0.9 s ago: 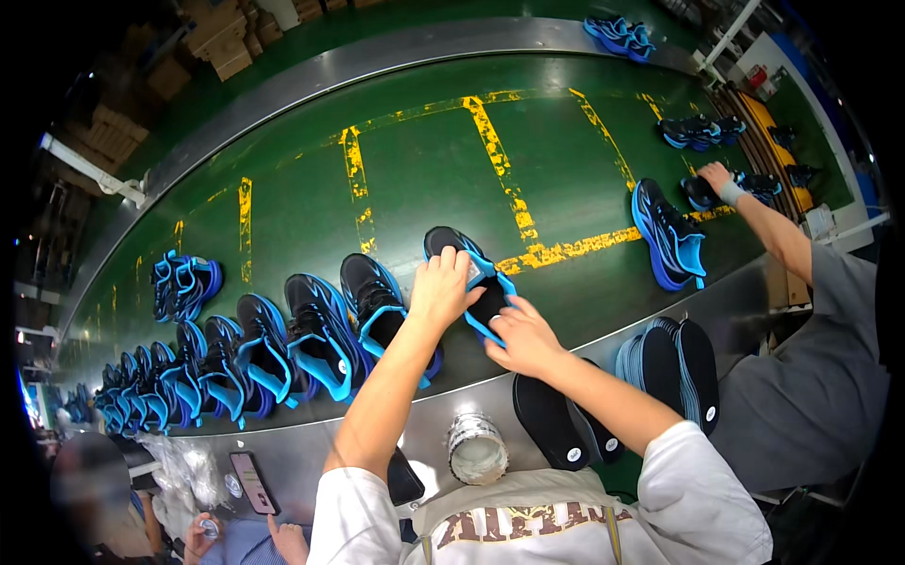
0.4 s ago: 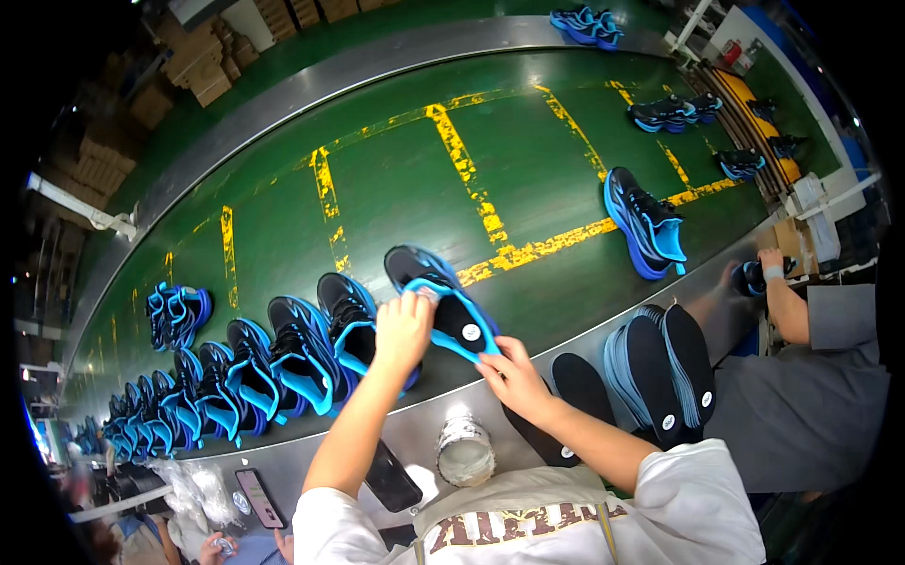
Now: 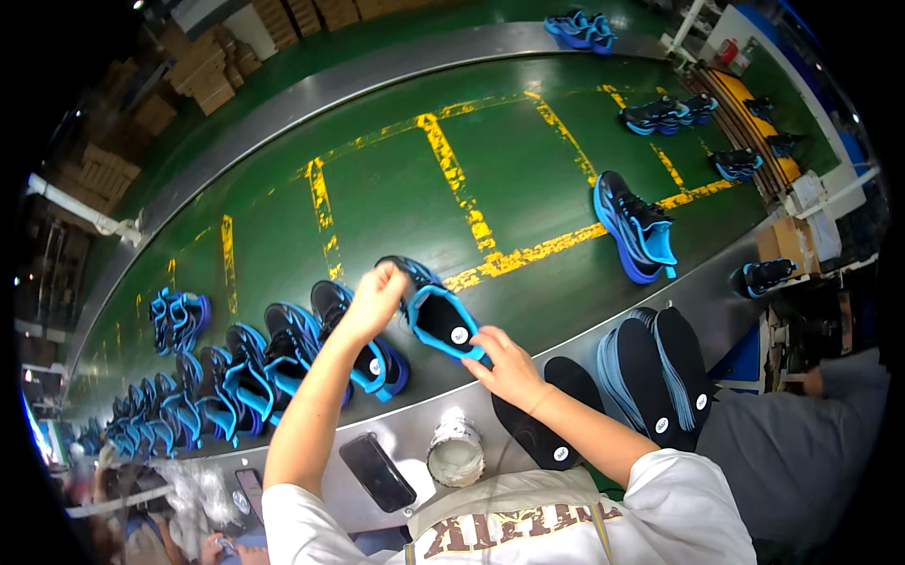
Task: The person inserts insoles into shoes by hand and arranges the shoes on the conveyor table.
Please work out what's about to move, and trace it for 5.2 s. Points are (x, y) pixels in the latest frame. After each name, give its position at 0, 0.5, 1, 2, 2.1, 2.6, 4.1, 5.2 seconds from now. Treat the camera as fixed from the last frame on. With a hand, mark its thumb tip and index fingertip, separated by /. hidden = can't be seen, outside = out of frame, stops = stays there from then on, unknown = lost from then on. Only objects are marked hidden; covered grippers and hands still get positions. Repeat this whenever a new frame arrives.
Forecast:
black and blue sneaker: (633, 227) (633, 227) (633, 227) (633, 227) (639, 230) (504, 266) (501, 278) (512, 289)
black insole: (532, 428) (532, 428) (532, 428) (532, 428) (532, 428) (532, 428) (561, 288) (633, 352)
left hand: (407, 275)/(411, 285) (451, 346)/(451, 343) (445, 350)/(447, 349) (527, 436)/(508, 427) (524, 454)/(513, 442) (514, 452)/(521, 434) (488, 243)/(474, 239) (515, 272)/(504, 248)
right hand: (470, 362)/(477, 342) (472, 370)/(477, 358) (482, 383)/(482, 365) (650, 263)/(659, 243) (656, 271)/(664, 256) (538, 316)/(541, 295) (576, 307)/(577, 305) (598, 412)/(609, 385)

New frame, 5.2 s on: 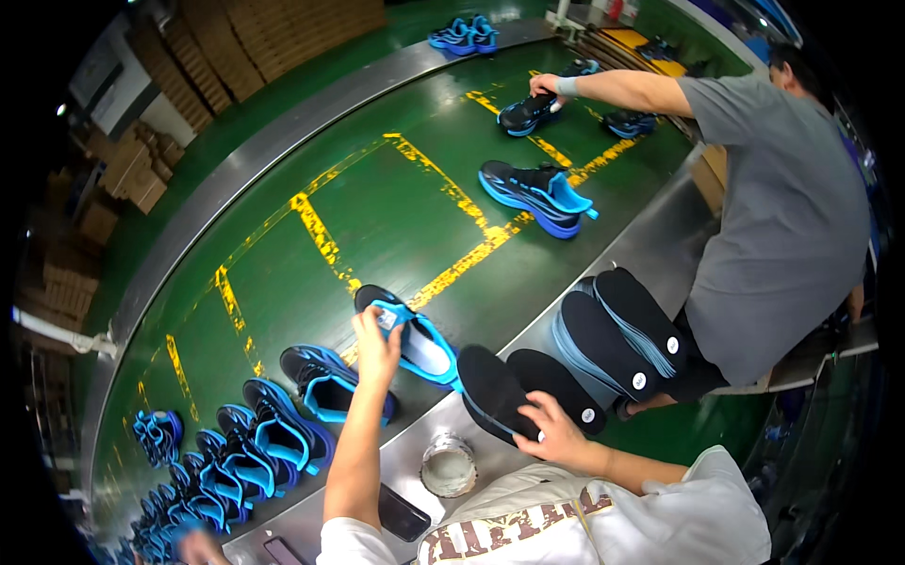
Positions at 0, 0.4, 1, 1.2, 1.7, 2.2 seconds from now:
black and blue sneaker: (410, 339) (421, 312) (435, 288) (477, 244) stops
black insole: (496, 394) (524, 402) (577, 385) stops
left hand: (399, 328)/(378, 310) (411, 282)/(404, 271) (421, 262)/(419, 246) (451, 223)/(448, 214) (500, 395)/(478, 374) (460, 471)/(445, 445)
right hand: (519, 439)/(522, 411) (515, 443)/(517, 416) (549, 434)/(546, 404) (550, 428)/(552, 395) (550, 431)/(546, 398) (558, 411)/(557, 384)

